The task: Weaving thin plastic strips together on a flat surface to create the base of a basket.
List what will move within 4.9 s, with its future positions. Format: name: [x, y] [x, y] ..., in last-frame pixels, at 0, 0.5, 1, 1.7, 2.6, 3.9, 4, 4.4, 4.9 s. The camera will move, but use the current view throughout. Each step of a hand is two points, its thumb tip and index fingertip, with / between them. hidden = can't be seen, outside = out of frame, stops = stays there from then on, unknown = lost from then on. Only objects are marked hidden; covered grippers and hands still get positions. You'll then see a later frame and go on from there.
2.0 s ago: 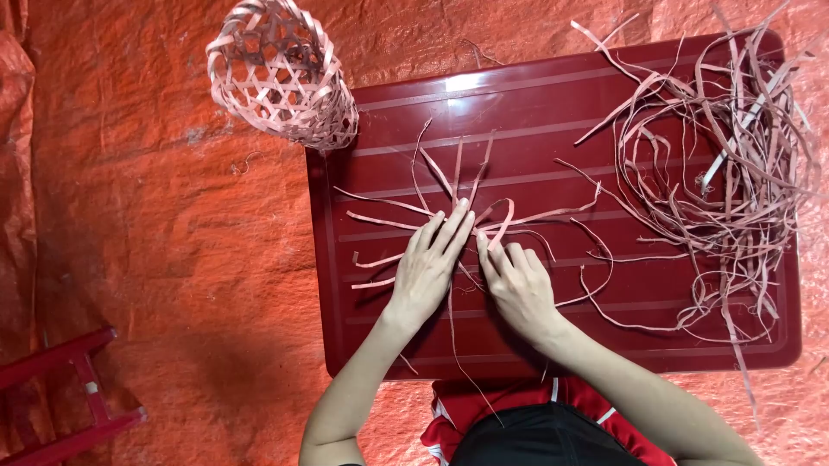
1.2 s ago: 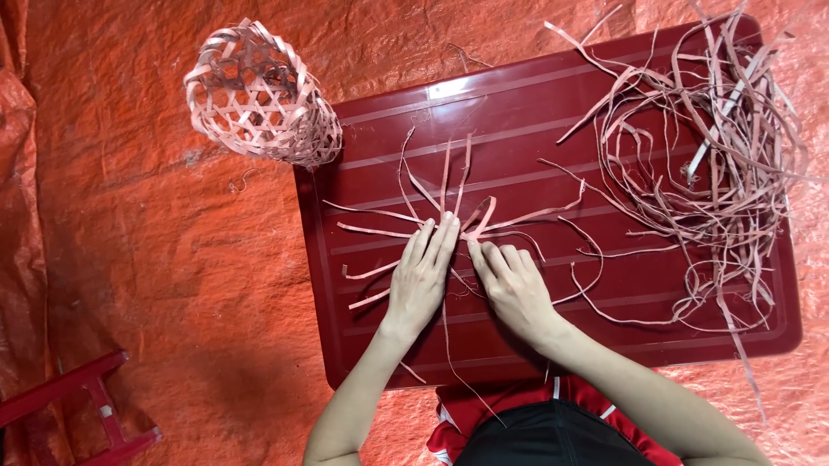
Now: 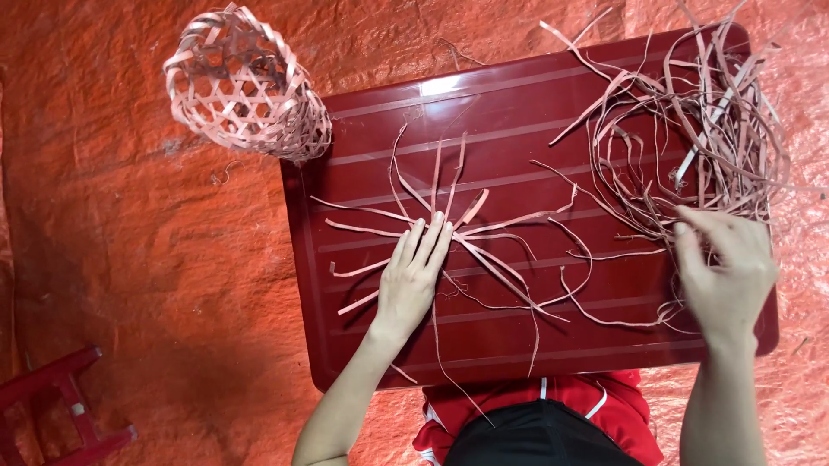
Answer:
woven base of pink strips: [438, 243] [431, 243] [429, 242] [419, 243] stops
thin curved pink strip: [609, 322] [609, 322] [607, 294] [628, 291] stops
left hand: [411, 263]/[448, 225] [409, 260]/[441, 225] [408, 262]/[437, 223] [408, 259]/[424, 222] [409, 254]/[421, 223] [403, 248]/[426, 226] [405, 250]/[426, 228] stops
right hand: [686, 222]/[682, 208] [600, 267]/[589, 242] [602, 291]/[611, 291] [468, 344]/[449, 334] [463, 258]/[453, 246] [449, 267]/[435, 246] [445, 268]/[436, 246] [430, 273]/[434, 239] [442, 274]/[437, 240]

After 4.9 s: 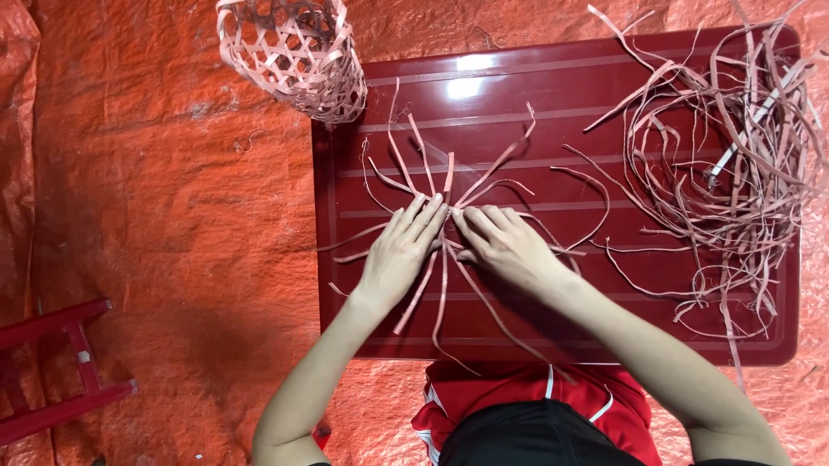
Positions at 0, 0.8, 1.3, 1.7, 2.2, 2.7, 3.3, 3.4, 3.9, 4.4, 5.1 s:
woven base of pink strips: [446, 224] [451, 253] stops
pink plastic strip: hidden hidden hidden hidden hidden hidden hidden hidden hidden [671, 180] [742, 184]
left hand: [440, 245]/[445, 209] [470, 267]/[450, 238] [474, 266]/[453, 240] [473, 267]/[454, 239] [473, 268]/[459, 232] [467, 270]/[459, 236] stops
right hand: [462, 254]/[461, 220] [488, 255]/[479, 243] [486, 249]/[471, 237] [477, 257]/[464, 235] [474, 256]/[472, 233] [478, 262]/[475, 233] [783, 170]/[784, 158] [781, 171]/[779, 168] [666, 184]/[676, 176] [675, 183]/[675, 182] [805, 265]/[799, 236]

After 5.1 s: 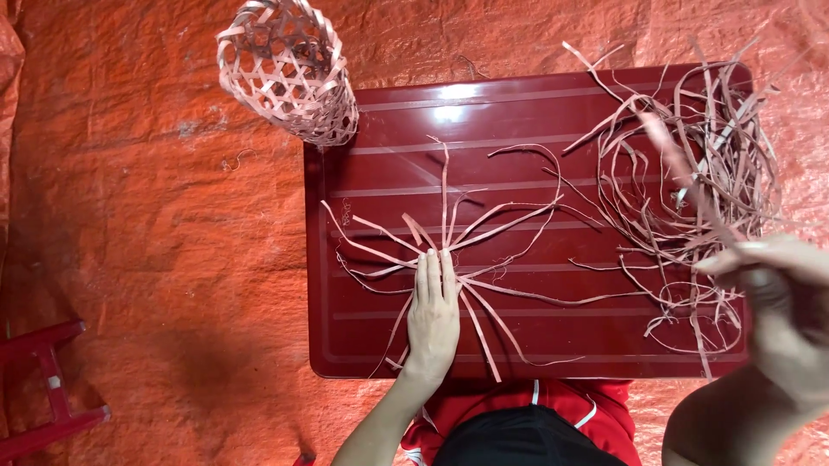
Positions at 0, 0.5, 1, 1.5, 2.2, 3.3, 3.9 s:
pink plastic strip: [700, 201] [537, 187] [488, 175] [470, 176] [434, 227] [448, 246] [454, 249]
right hand: [756, 273]/[750, 247] [532, 182]/[528, 171] [480, 165]/[479, 154] [467, 176]/[465, 165] [442, 222]/[431, 227] [466, 257]/[456, 252] [461, 254]/[458, 248]

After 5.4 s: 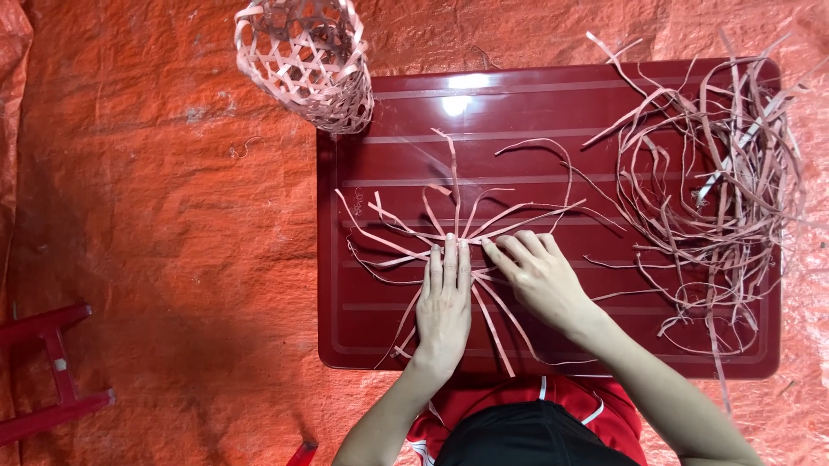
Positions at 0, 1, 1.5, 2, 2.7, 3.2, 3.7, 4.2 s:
left hand: [466, 281]/[465, 244] [458, 282]/[465, 243] [461, 281]/[465, 243] [460, 284]/[465, 245] [448, 288]/[464, 244] [449, 287]/[464, 243] [456, 284]/[465, 244] [455, 284]/[465, 244]
right hand: [510, 262]/[491, 251] [731, 222]/[726, 217] outside outside [758, 225]/[754, 201] [722, 274]/[716, 256] [789, 238]/[801, 226] [781, 157]/[793, 136]

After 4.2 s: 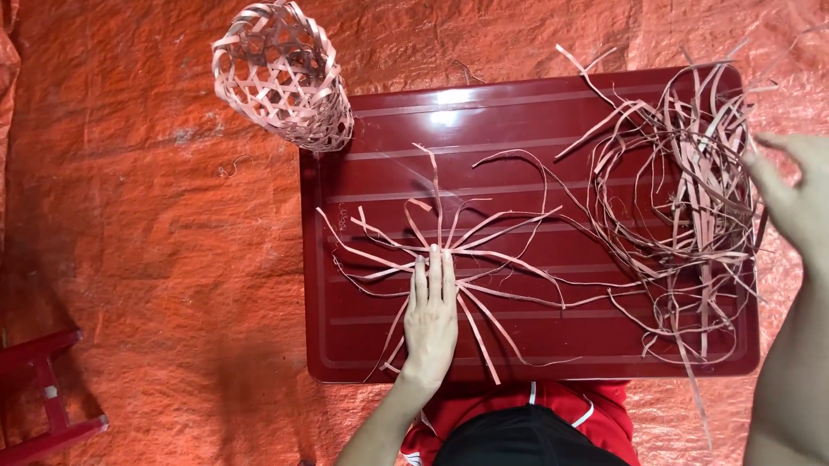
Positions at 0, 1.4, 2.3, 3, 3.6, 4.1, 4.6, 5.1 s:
pink plastic strip: hidden [788, 86] [711, 185] [505, 195] [484, 204] [448, 287] [471, 261] [474, 210]
left hand: [439, 294]/[446, 254] [448, 292]/[445, 257] [446, 292]/[444, 257] [447, 294]/[448, 257] [452, 293]/[444, 256] [451, 295]/[447, 259] [446, 299]/[462, 268] [446, 298]/[459, 262]
right hand: [741, 160]/[752, 140] outside/[767, 123] [707, 209]/[711, 191] [508, 201]/[502, 193] [491, 209]/[482, 201] [480, 302]/[449, 290] [511, 271]/[472, 259] [483, 215]/[477, 208]

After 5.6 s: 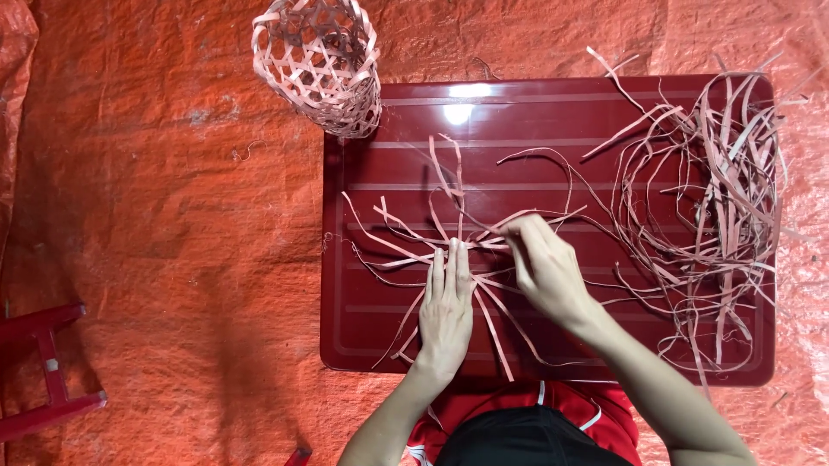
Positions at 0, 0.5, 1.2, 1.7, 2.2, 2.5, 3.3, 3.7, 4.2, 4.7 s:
pink plastic strip: [495, 230] [477, 292] [476, 234] [478, 240] [479, 245] stops
left hand: [467, 285]/[466, 247] [459, 292]/[486, 255] [469, 284]/[472, 268] [469, 285]/[470, 248] [465, 286]/[469, 248] [471, 284]/[468, 246] [476, 282]/[469, 228] stops
right hand: [509, 241]/[496, 233] [497, 299]/[482, 293] [494, 240]/[502, 234] [485, 242]/[488, 241] [491, 263]/[492, 260] [502, 264]/[496, 262] [512, 270]/[496, 257] [516, 268]/[502, 258] [523, 275]/[500, 256] [525, 273]/[502, 258]

